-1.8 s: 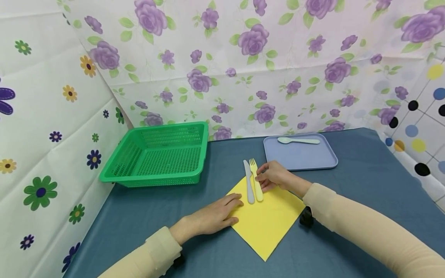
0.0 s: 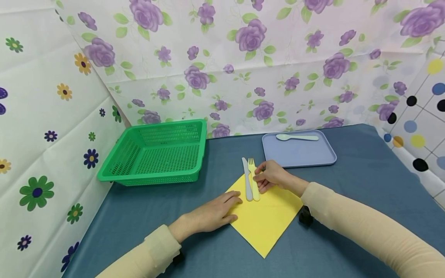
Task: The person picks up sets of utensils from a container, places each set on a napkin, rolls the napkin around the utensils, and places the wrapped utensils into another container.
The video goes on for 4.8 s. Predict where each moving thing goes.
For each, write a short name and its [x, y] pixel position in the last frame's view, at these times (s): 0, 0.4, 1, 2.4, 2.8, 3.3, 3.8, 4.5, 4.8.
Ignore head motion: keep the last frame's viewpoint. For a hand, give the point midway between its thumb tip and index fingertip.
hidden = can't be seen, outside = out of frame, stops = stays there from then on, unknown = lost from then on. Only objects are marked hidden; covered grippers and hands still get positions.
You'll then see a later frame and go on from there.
right hand: [251, 175] [250, 176] [252, 171] [269, 150] [278, 144] [285, 140] [288, 137] [292, 133] [292, 131]

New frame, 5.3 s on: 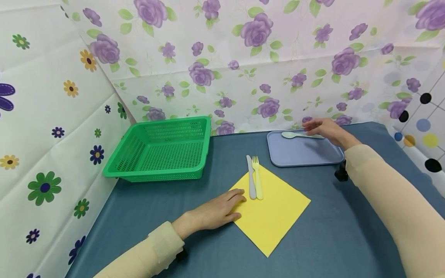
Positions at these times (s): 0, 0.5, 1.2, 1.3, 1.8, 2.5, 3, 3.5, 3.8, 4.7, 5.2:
pale mint plastic spoon: [302, 136] [300, 138] [303, 141] [304, 141] [307, 142] [307, 139] [304, 138] [298, 140] [294, 142] [283, 154] [274, 164]
right hand: [300, 130] [299, 133] [301, 139] [301, 140] [302, 141] [299, 137] [298, 134] [291, 135] [287, 138] [278, 148] [269, 159]

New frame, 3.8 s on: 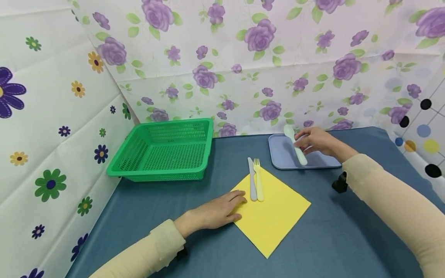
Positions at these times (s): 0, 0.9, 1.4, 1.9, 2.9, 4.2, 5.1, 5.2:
pale mint plastic spoon: [296, 144] [285, 155] [275, 165] [271, 172] [267, 179] stops
right hand: [289, 141] [279, 151] [271, 161] [266, 168] [262, 175] [262, 176] [267, 170] [268, 169]

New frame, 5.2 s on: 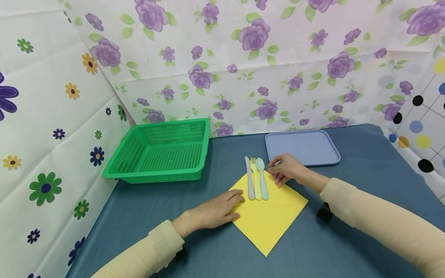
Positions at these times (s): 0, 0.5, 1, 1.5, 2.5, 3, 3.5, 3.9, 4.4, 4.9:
right hand: [265, 168] [264, 168] [264, 170] [264, 178] [269, 198] [271, 213] [273, 221] [274, 228] stops

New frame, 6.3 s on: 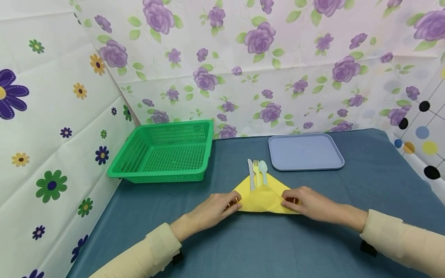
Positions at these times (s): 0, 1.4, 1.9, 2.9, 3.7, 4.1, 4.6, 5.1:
left hand: [239, 204] [245, 193] [251, 198] stops
right hand: [278, 204] [275, 188] [274, 187] [262, 194] [259, 194] [262, 195] [264, 191] [264, 189]

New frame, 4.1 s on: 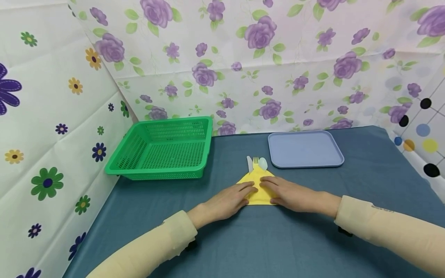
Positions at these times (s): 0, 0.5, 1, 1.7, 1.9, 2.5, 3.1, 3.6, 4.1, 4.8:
right hand: [261, 192] [263, 189] [263, 186] [261, 191] [261, 191] [256, 185] [256, 185] [256, 185] [259, 187] [262, 189]

